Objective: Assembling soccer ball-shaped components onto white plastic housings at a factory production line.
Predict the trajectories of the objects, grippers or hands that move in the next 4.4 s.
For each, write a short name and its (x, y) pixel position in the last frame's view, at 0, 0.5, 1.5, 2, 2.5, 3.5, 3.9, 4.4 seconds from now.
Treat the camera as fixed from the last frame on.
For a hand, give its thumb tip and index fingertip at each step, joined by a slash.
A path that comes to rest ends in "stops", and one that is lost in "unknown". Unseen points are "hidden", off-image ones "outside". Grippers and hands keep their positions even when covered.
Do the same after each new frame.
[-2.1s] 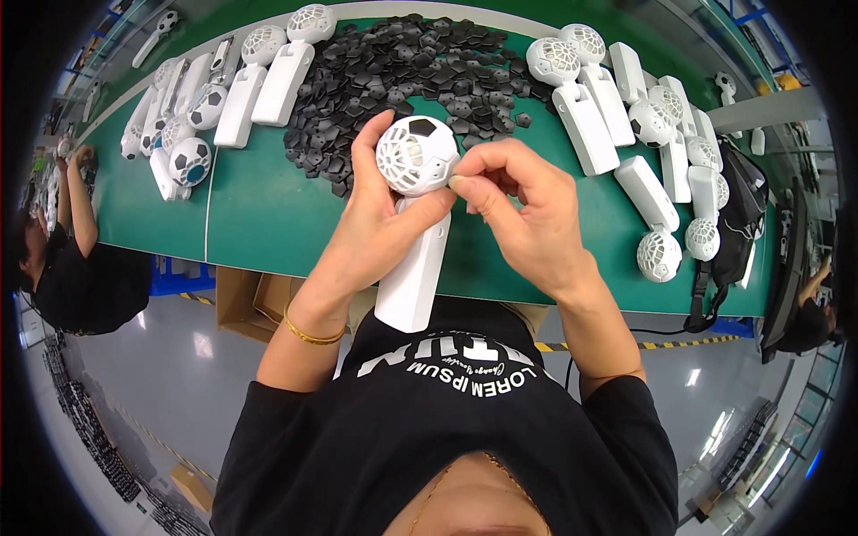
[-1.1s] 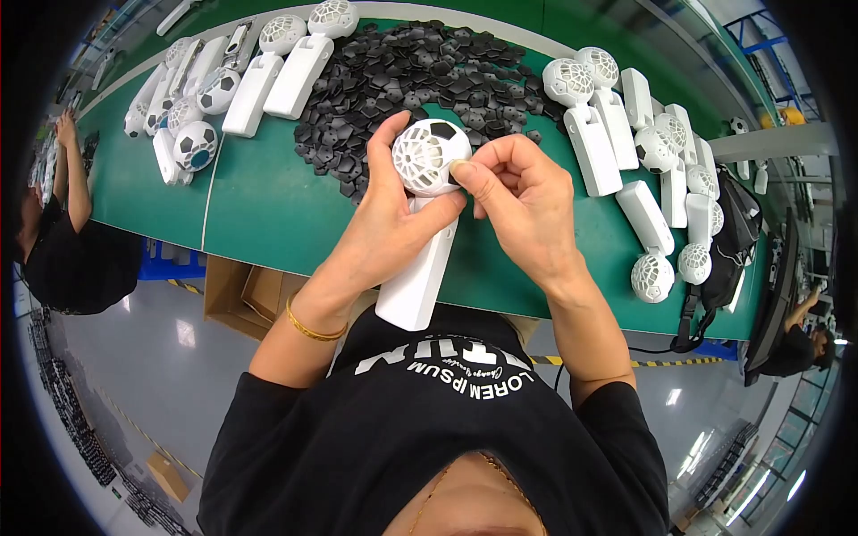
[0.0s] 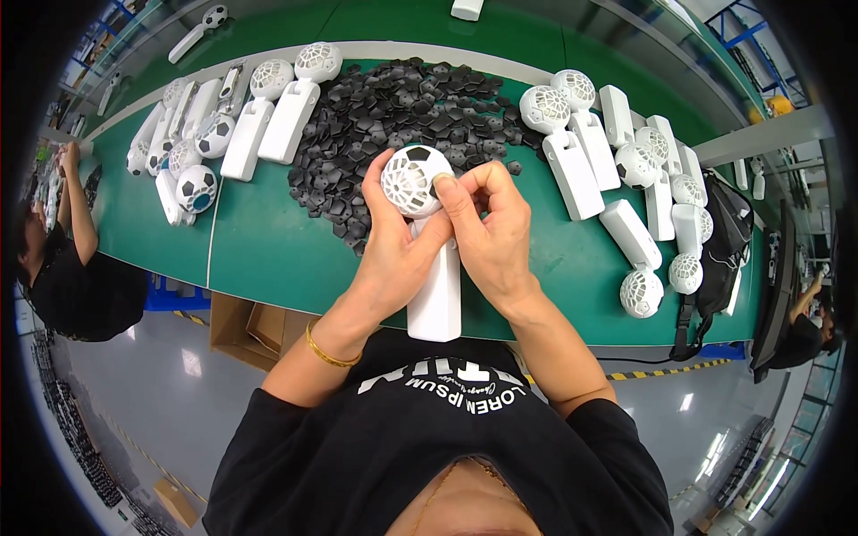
white soccer-ball handheld fan: (429, 239) (439, 215) outside (467, 12) stops
white soccer-ball handheld fan: (564, 153) (564, 153) (551, 146) (552, 143) (397, 156) (396, 152) (402, 150) (404, 160)
black pentagon piece: (438, 185) (446, 166) hidden hidden hidden hidden hidden hidden
black pentagon piece: hidden hidden hidden hidden hidden hidden (513, 168) (436, 239)
left hand: (451, 207)/(395, 154) (458, 191)/(407, 133) (416, 4)/outside (483, 95)/(463, 49) (354, 187)/(392, 179) (374, 178)/(416, 179) (401, 180)/(429, 169) (409, 199)/(426, 178)
right hand: (441, 183)/(457, 196) (447, 163)/(467, 157) (557, 195)/(574, 146) (580, 185)/(596, 139) (519, 140)/(511, 123) (528, 177)/(527, 166) (516, 175)/(517, 169) (441, 235)/(451, 227)

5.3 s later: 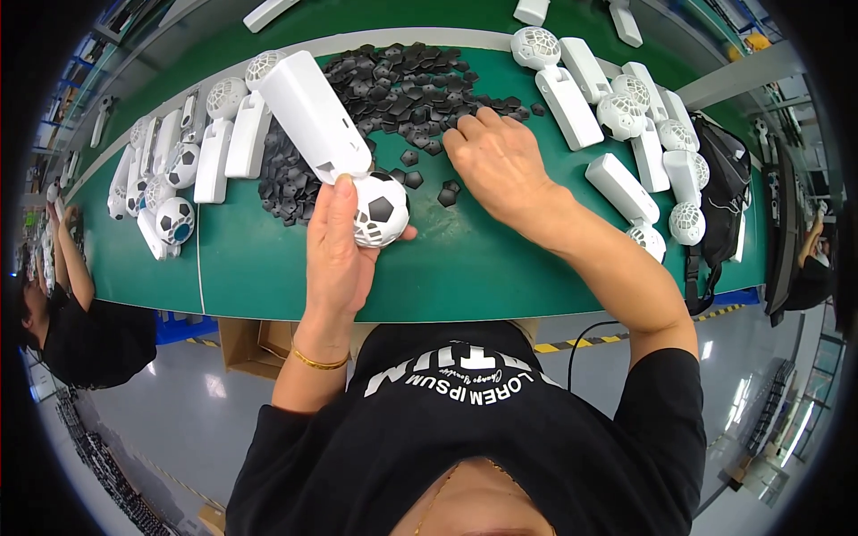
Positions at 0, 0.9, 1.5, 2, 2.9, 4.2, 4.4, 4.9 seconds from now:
white soccer-ball handheld fan: (335, 150) (325, 151) (324, 168) (319, 175) (304, 172) (325, 219) (327, 240) (338, 281)
black pentagon piece: (381, 209) (371, 204) (370, 176) (362, 191) (334, 172) hidden hidden hidden
black pentagon piece: hidden hidden (404, 202) (397, 219) (370, 194) (358, 212) (341, 246) hidden
left hand: (339, 180)/(371, 165) (325, 178)/(364, 163) (322, 172)/(379, 159) (321, 186)/(370, 168) (297, 169)/(349, 156) (284, 201)/(353, 166) (287, 245)/(355, 220) (381, 285)/(332, 185)
right hand: (474, 156)/(466, 148) (460, 148)/(459, 139) (410, 205)/(415, 198) (401, 210)/(415, 204) (447, 155)/(438, 142) (378, 259)/(350, 174) (362, 283)/(331, 195) (391, 172)/(382, 154)

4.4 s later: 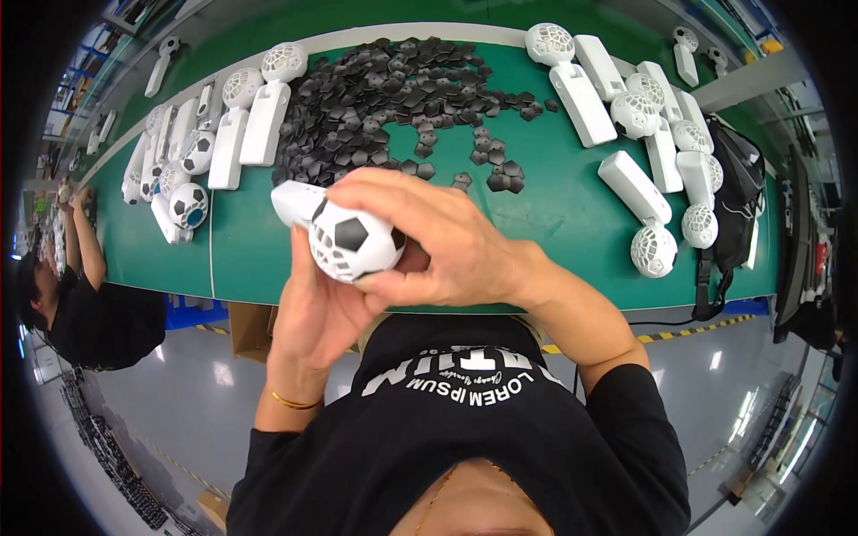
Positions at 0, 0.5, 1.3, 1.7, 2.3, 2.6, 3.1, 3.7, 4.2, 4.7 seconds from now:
white soccer-ball handheld fan: (335, 225) (345, 268) (392, 227) (409, 219) (429, 195) (440, 69) outside outside stops
white soccer-ball handheld fan: (643, 210) (643, 210) (643, 210) (643, 210) (643, 210) (643, 210) (638, 212) (428, 174) (348, 188) (356, 173)
black pentagon piece: hidden hidden (426, 180) (413, 170) (446, 156) (463, 32) hidden hidden hidden hidden
left hand: (297, 232)/(365, 209) (389, 274)/(344, 175) (408, 202)/(366, 151) (429, 190)/(376, 138) (458, 185)/(412, 111) (464, 45)/outside outside (459, 219)/(458, 178) (358, 186)/(389, 161) (373, 184)/(384, 155)
right hand: (369, 271)/(341, 182) (403, 163)/(394, 145) (435, 181)/(420, 170) (420, 169)/(421, 156) (440, 152)/(446, 98) (515, 105)/(540, 60) (635, 258)/(675, 221) (461, 247)/(504, 165) (488, 169)/(486, 153) (479, 153)/(474, 143)

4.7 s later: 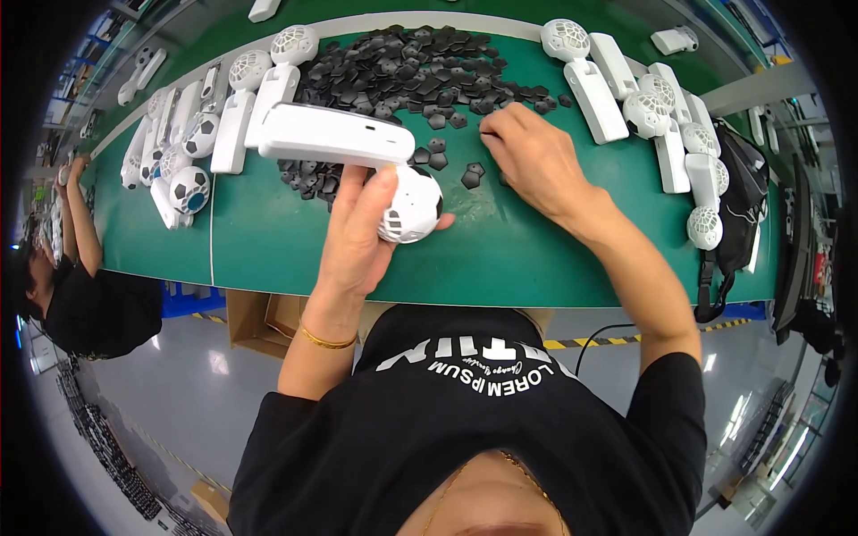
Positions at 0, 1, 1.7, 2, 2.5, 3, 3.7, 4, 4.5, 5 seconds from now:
white soccer-ball handheld fan: (365, 158) (373, 203) (331, 154) (343, 151) (347, 156) (342, 159) (340, 165) (330, 157) (352, 153) (355, 165)
black pentagon piece: hidden (432, 232) (381, 170) (396, 156) (401, 155) (396, 161) (382, 168) (379, 154) (389, 130) hidden
black pentagon piece: hidden hidden hidden (445, 198) (430, 193) (423, 198) (406, 203) (405, 191) (423, 159) (417, 151)
left hand: (384, 168)/(395, 140) (405, 203)/(389, 162) (340, 155)/(376, 142) (353, 146)/(396, 137) (356, 147)/(403, 141) (355, 155)/(397, 145) (350, 158)/(394, 147) (345, 147)/(389, 137) (354, 130)/(413, 121) (349, 141)/(414, 124)
right hand: (491, 142)/(486, 132) (430, 229)/(442, 212) (459, 123)/(464, 115) (456, 196)/(443, 186) (440, 191)/(442, 185) (427, 197)/(445, 178) (508, 151)/(510, 129) (507, 155)/(505, 141) (445, 198)/(450, 183) (430, 195)/(453, 188)

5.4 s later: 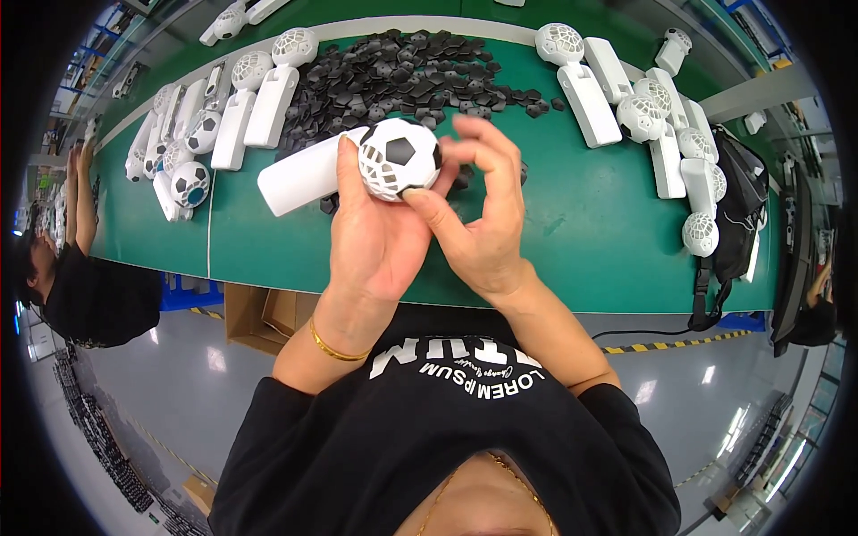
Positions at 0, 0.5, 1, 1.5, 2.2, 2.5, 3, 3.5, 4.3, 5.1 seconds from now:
white soccer-ball handheld fan: (349, 167) (399, 192) (406, 234) (413, 215) (430, 208) (446, 202) (520, 18) (568, 4) stops
white soccer-ball handheld fan: (249, 13) (249, 13) (249, 13) (249, 13) (249, 13) (249, 13) (249, 13) outside (359, 14) (351, 122)
black pentagon piece: (398, 150) (431, 180) hidden hidden hidden hidden hidden hidden hidden hidden
black pentagon piece: (409, 193) (433, 228) (420, 175) (412, 136) (416, 124) (414, 125) hidden hidden hidden hidden
left hand: (334, 145)/(396, 123) (385, 303)/(399, 247) (441, 230)/(404, 120) (448, 193)/(398, 116) (460, 176)/(408, 119) (457, 176)/(414, 120) (542, 25)/outside outside outside (372, 153)/(369, 119)
right hand: (413, 195)/(436, 156) (437, 236)/(427, 151) (493, 130)/(492, 114) (499, 135)/(489, 123) (448, 153)/(454, 147) (448, 149)/(464, 128) (551, 86)/(560, 55) (528, 148)/(522, 136) (488, 141)/(487, 125) (442, 155)/(439, 148)

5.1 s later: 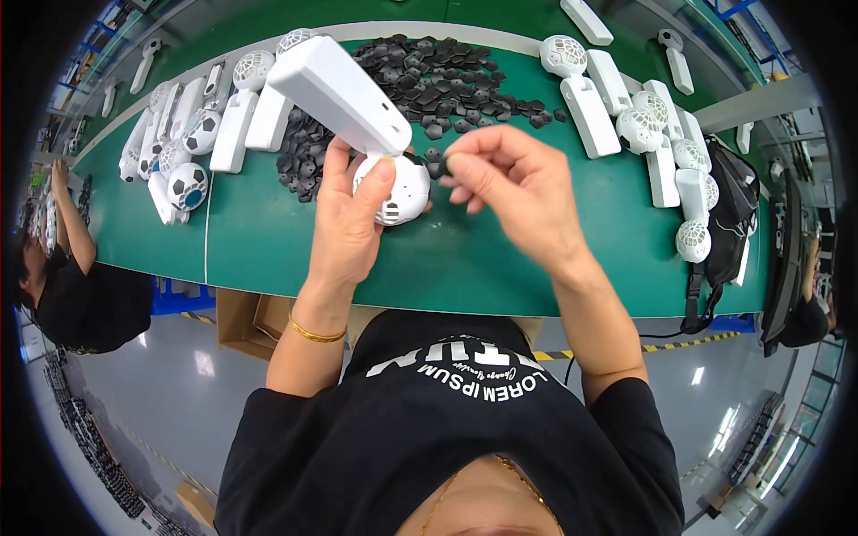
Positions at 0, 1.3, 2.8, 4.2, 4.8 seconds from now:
white soccer-ball handheld fan: (359, 126) (339, 130) (356, 139) (331, 143) (319, 148)
black pentagon piece: (444, 166) (388, 181) (412, 169) (372, 138) (363, 147)
black pentagon piece: hidden hidden (430, 208) (403, 165) (395, 174)
left hand: (386, 159)/(380, 124) (359, 149)/(390, 129) (364, 159)/(407, 140) (342, 136)/(391, 132) (333, 144)/(380, 138)
right hand: (455, 163)/(451, 155) (488, 124)/(494, 113) (434, 197)/(455, 188) (498, 128)/(492, 121) (471, 182)/(472, 172)

